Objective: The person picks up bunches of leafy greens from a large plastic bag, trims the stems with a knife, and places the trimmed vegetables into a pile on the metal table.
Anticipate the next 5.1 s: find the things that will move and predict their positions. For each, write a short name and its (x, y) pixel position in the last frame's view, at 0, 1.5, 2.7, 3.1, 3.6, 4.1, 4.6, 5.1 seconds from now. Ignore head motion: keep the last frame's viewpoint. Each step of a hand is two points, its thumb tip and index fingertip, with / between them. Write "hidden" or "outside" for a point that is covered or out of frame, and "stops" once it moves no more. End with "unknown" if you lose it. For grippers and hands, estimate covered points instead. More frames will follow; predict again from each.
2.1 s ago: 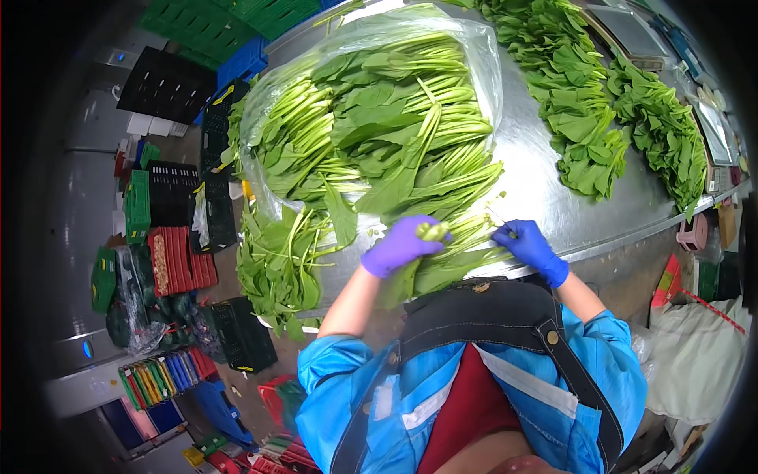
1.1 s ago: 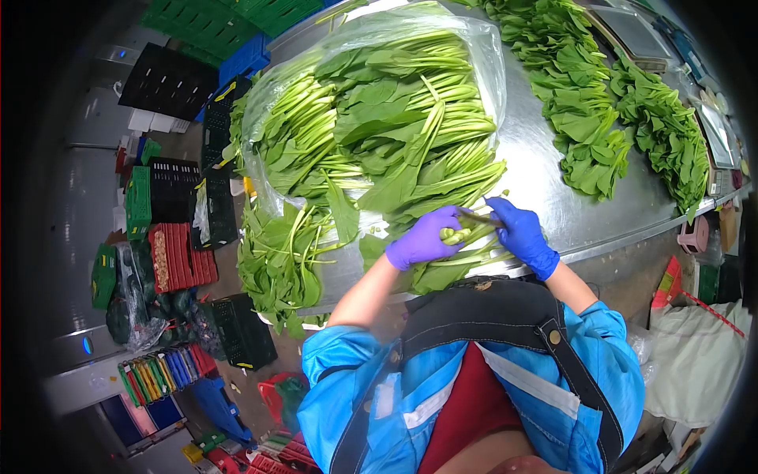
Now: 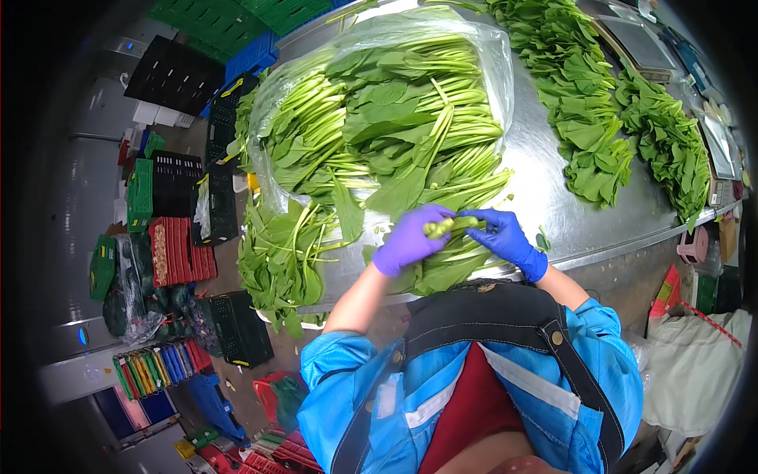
curved knife: (476, 224) (526, 162) (620, 150) (517, 226) (517, 226) (500, 219) stops
bunch of leafy greens: (432, 245) (421, 209) (596, 177) (597, 194) stops
left hand: (448, 238)/(447, 225) (411, 181)/(411, 157) (502, 215)/(501, 204) (484, 267)/(485, 261) (488, 247)/(483, 239) (490, 254)/(487, 238) (480, 230)/(472, 229) (479, 259)/(484, 241)
right hand: (468, 233)/(465, 213) (493, 166)/(498, 132) (610, 154)/(628, 148) (512, 230)/(510, 215) (511, 237)/(514, 227) (498, 235)/(499, 230) (498, 236)/(496, 219) (494, 242)/(490, 229)

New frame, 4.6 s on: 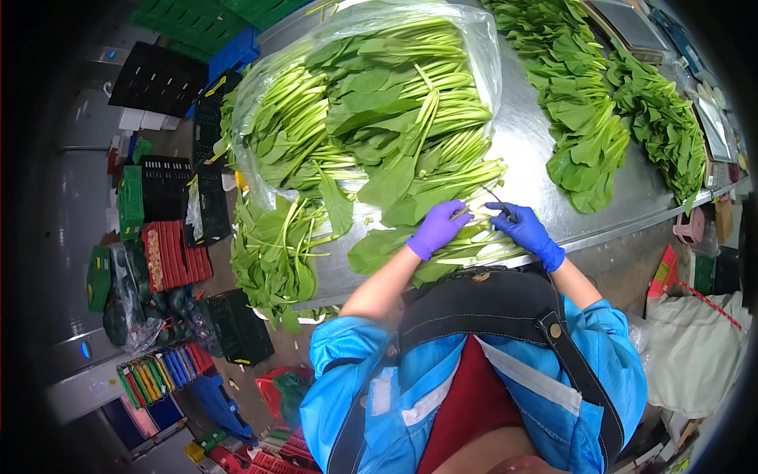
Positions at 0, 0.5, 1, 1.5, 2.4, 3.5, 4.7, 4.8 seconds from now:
curved knife: (501, 205) (497, 208) (473, 223) (476, 226) (499, 201) (480, 219) stops
left hand: (472, 217)/(464, 216) (472, 246)/(476, 228) (474, 235)/(467, 225) (467, 236)/(462, 223) (480, 238)/(481, 222) (456, 239)/(453, 229) (473, 241)/(466, 224) (475, 240)/(469, 224)
right hand: (491, 223)/(488, 205) (487, 228)/(482, 215) (491, 229)/(478, 207) (471, 238)/(467, 218) (494, 228)/(492, 220) (471, 237)/(468, 225) (470, 229)/(468, 212) (469, 226)/(471, 213)

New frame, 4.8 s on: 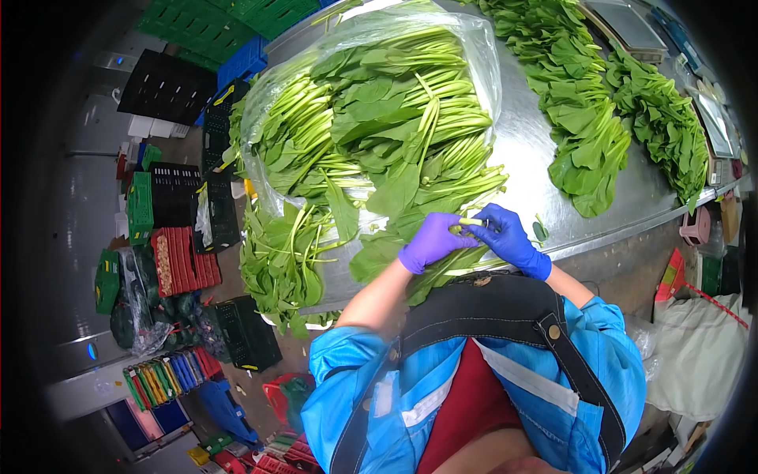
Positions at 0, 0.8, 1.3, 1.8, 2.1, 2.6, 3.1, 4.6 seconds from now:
curved knife: (478, 228) (480, 205) (475, 196) (469, 187) (473, 181) (486, 219) (483, 193) (501, 184)
bunch of leafy greens: (438, 252) (396, 217) (428, 212) (442, 234) (445, 236) (403, 228) (426, 244) (439, 247)
left hand: (477, 244)/(471, 229) (316, 174)/(329, 160) (424, 194)/(417, 157) (454, 228)/(463, 201) (445, 212)/(465, 206) (418, 206)/(418, 198) (454, 227)/(456, 224) (462, 230)/(468, 226)
right hand: (470, 230)/(472, 218) (472, 213)/(468, 190) (438, 240)/(436, 218) (448, 207)/(452, 180) (454, 203)/(457, 184) (481, 233)/(477, 210) (458, 213)/(456, 208) (489, 174)/(469, 190)

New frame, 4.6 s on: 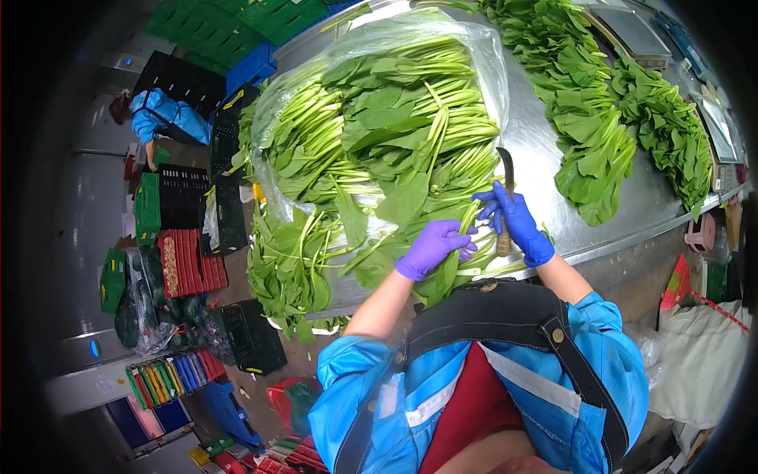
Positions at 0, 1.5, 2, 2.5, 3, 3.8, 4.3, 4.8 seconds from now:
curved knife: (508, 193) (516, 175) (530, 187) (512, 220) (504, 235) (517, 168) (512, 205) (529, 207)
bunch of leafy greens: (447, 255) (430, 246) (436, 214) (430, 232) (441, 252) (422, 239) (432, 228) (423, 234)
left hand: (469, 238)/(475, 234) (463, 236)/(464, 228) (492, 220)/(488, 200) (484, 243)/(476, 226) (469, 252)/(472, 240) (448, 225)/(445, 205) (478, 218)/(476, 199) (449, 223)/(446, 203)
right hand: (497, 183)/(477, 199) (512, 192)/(515, 167) (514, 206)/(513, 179) (522, 230)/(515, 216) (492, 251)/(492, 238) (506, 186)/(503, 177) (508, 207)/(502, 192) (523, 211)/(522, 200)

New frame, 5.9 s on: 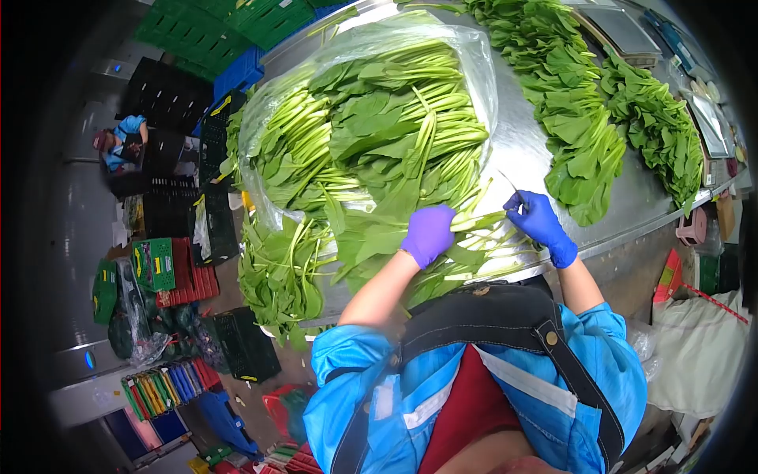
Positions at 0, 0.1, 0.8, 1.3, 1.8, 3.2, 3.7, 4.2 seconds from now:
curved knife: (515, 192) (522, 194) (510, 221) (521, 226) (483, 193) (506, 219) (523, 168) (448, 110)
bunch of leafy greens: (400, 235) (415, 236) (427, 237) (426, 238) (427, 246) (391, 243) (329, 230) (386, 206)
left hand: (452, 228)/(452, 219) (473, 224)/(473, 207) (477, 231)/(479, 218) (462, 221)/(462, 206) (392, 236)/(410, 208) (372, 215)/(372, 202) (260, 184)/(273, 173) (413, 166)/(403, 150)
right hand: (509, 214)/(509, 208) (506, 215)/(506, 213) (507, 223)/(505, 213) (514, 229)/(513, 221) (493, 208)/(486, 191) (504, 225)/(501, 219) (506, 173)/(499, 167) (440, 124)/(439, 106)

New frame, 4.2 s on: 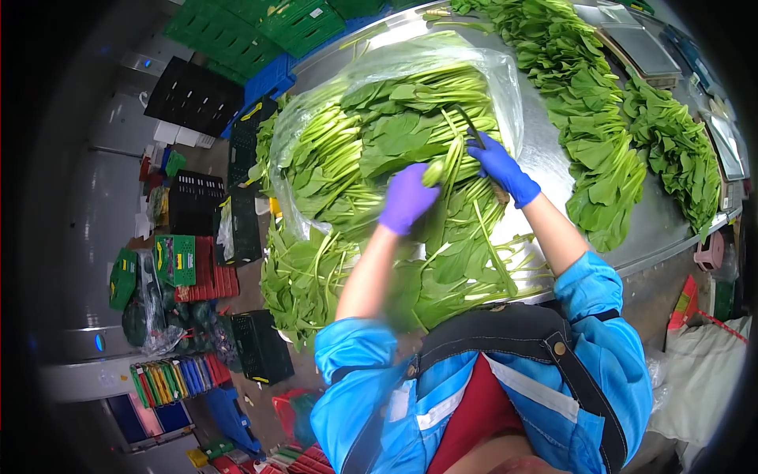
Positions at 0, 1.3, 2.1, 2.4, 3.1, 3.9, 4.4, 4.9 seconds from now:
curved knife: (475, 134) (495, 246) (488, 188) (496, 210) (498, 235) (479, 239) (499, 243) (504, 166)
bunch of leafy greens: (412, 225) (420, 290) (392, 253) (411, 257) (429, 277) (431, 275) (400, 262) (422, 267)
left hand: (439, 188)/(431, 172) (449, 298)/(455, 278) (435, 262)/(434, 240) (460, 273)/(465, 247) (451, 280)/(464, 257) (457, 269)/(467, 246) (446, 267)/(444, 250) (440, 263)/(447, 223)
right hand: (468, 148)/(467, 130) (481, 267)/(468, 252) (476, 206)/(484, 213) (484, 228)/(482, 226) (480, 249)/(466, 230) (470, 241)/(465, 235) (496, 255)/(495, 242) (486, 180)/(485, 165)

